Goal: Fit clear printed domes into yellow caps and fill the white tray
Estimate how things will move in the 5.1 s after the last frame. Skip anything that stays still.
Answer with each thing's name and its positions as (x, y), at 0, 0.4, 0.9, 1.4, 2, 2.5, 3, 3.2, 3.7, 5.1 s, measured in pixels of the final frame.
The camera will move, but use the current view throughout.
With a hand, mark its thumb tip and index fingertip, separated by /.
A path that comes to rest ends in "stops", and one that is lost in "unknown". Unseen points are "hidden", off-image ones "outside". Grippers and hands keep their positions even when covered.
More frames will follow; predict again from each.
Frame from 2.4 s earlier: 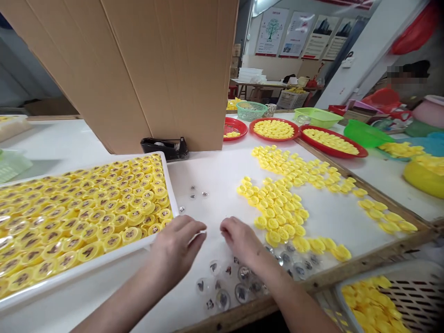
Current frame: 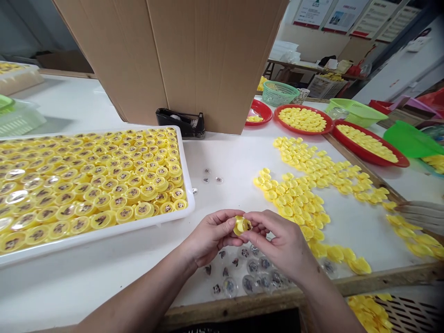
yellow plastic cap: (241, 226) (244, 228) (244, 229) (241, 225) (239, 230) (211, 196) (173, 176) (172, 178) hidden hidden
clear printed dome: (246, 225) (250, 228) (249, 229) (246, 228) (240, 234) (211, 199) hidden hidden hidden hidden
left hand: (239, 221)/(244, 216) (243, 226)/(246, 218) (244, 227)/(247, 220) (246, 227)/(249, 218) (241, 231)/(244, 228) (211, 201)/(215, 192) (178, 176)/(181, 174) (179, 179)/(181, 176) (199, 199)/(200, 194) (202, 214)/(213, 213)
right hand: (248, 231)/(242, 220) (250, 233)/(248, 227) (251, 234)/(248, 231) (243, 231)/(245, 230) (244, 229)/(243, 231) (251, 221)/(247, 212) (255, 225)/(251, 220) (255, 224)/(250, 220) (278, 201)/(279, 199) (216, 247)/(212, 251)

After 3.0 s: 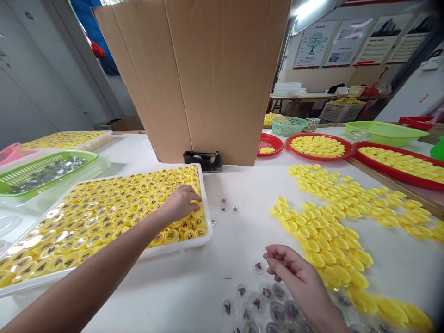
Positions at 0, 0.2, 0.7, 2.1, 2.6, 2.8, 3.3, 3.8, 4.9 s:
yellow plastic cap: hidden hidden hidden (225, 252) (233, 262) (231, 261) (231, 262) (225, 254) (231, 261)
left hand: (199, 206)/(201, 204) (200, 208)/(201, 206) (215, 226)/(217, 222) (219, 242)/(229, 241) (228, 249)/(236, 252) (228, 248)/(235, 253) (228, 248)/(235, 254) (223, 243)/(228, 245) (227, 250)/(234, 255)
right hand: (271, 256)/(267, 251) (271, 255)/(267, 252) (298, 233)/(298, 230) (234, 281)/(230, 285) (240, 256)/(235, 249) (244, 257)/(230, 248) (249, 262)/(237, 256) (250, 250)/(240, 248) (240, 264)/(226, 249)

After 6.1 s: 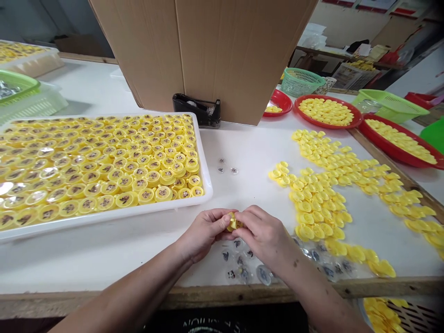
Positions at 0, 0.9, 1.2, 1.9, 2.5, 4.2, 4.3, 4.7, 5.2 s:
yellow plastic cap: (232, 222) (235, 222) (236, 222) (171, 181) (179, 185) hidden hidden (178, 183) (178, 183)
clear printed dome: (236, 222) hidden hidden (168, 182) hidden hidden hidden (177, 180) (177, 180)
right hand: (240, 226)/(234, 225) (226, 235)/(234, 225) (235, 233)/(239, 225) (251, 225)/(245, 215) (250, 229)/(243, 219) (271, 247)/(275, 237) (278, 248)/(279, 243) (296, 236)/(289, 236) (297, 226)/(293, 229)

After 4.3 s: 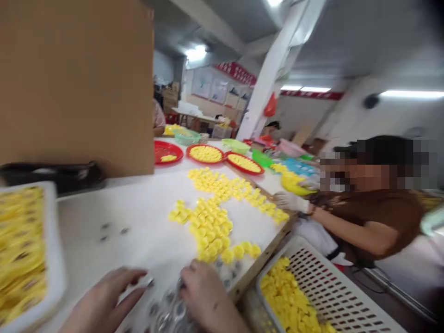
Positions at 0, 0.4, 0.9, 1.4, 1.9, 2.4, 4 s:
yellow plastic cap: hidden hidden hidden hidden (183, 244) (123, 270) (133, 274)
clear printed dome: hidden hidden hidden hidden hidden (150, 278) (138, 271)
left hand: (147, 286)/(148, 279) (129, 286)/(137, 278) (126, 286)/(136, 280) (127, 286)/(136, 280) (130, 273)/(139, 270) (119, 266)/(128, 258) (133, 268)/(144, 257)
right hand: (182, 293)/(183, 285) (192, 266)/(187, 270) (192, 254)/(190, 260) (208, 237)/(206, 242) (188, 244)/(190, 252) (151, 272)/(153, 273) (142, 275)/(134, 267)

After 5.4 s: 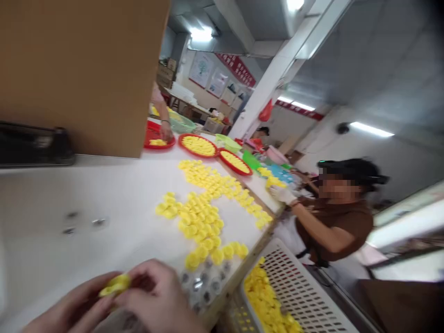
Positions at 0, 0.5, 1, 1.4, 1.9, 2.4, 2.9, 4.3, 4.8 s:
yellow plastic cap: (116, 286) (122, 287) (106, 276) (88, 264) outside outside stops
clear printed dome: (119, 290) (124, 291) (113, 276) (99, 259) outside outside stops
yellow plastic cap: hidden hidden hidden hidden hidden hidden (168, 214) (114, 288) (106, 285)

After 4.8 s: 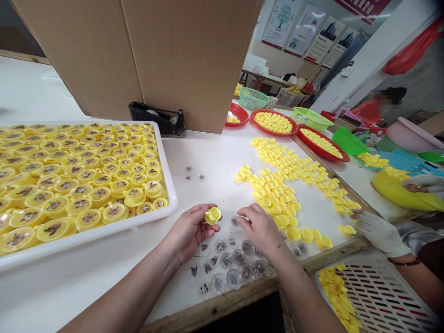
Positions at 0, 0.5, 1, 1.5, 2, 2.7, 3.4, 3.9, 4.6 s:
yellow plastic cap: (213, 216) (212, 215) (213, 217) (221, 221) (221, 225) (223, 227) (221, 228) (224, 217) (215, 210)
clear printed dome: (235, 221) (234, 222) (240, 220) (224, 212) (222, 222) (223, 224) (221, 225) (218, 222) (207, 218)
left hand: (211, 209)/(215, 206) (210, 209)/(215, 207) (211, 209)/(216, 208) (217, 210)/(226, 210) (221, 212)/(227, 217) (223, 212)/(230, 217) (224, 214)/(230, 217) (228, 223)/(227, 218) (223, 216)/(216, 213)
right hand: (238, 217)/(236, 217) (236, 225)/(236, 228) (242, 218)/(241, 220) (231, 214)/(227, 210) (229, 229)/(225, 218) (234, 230)/(228, 223) (231, 229)/(221, 225) (230, 222)/(229, 213) (221, 211)/(220, 206)

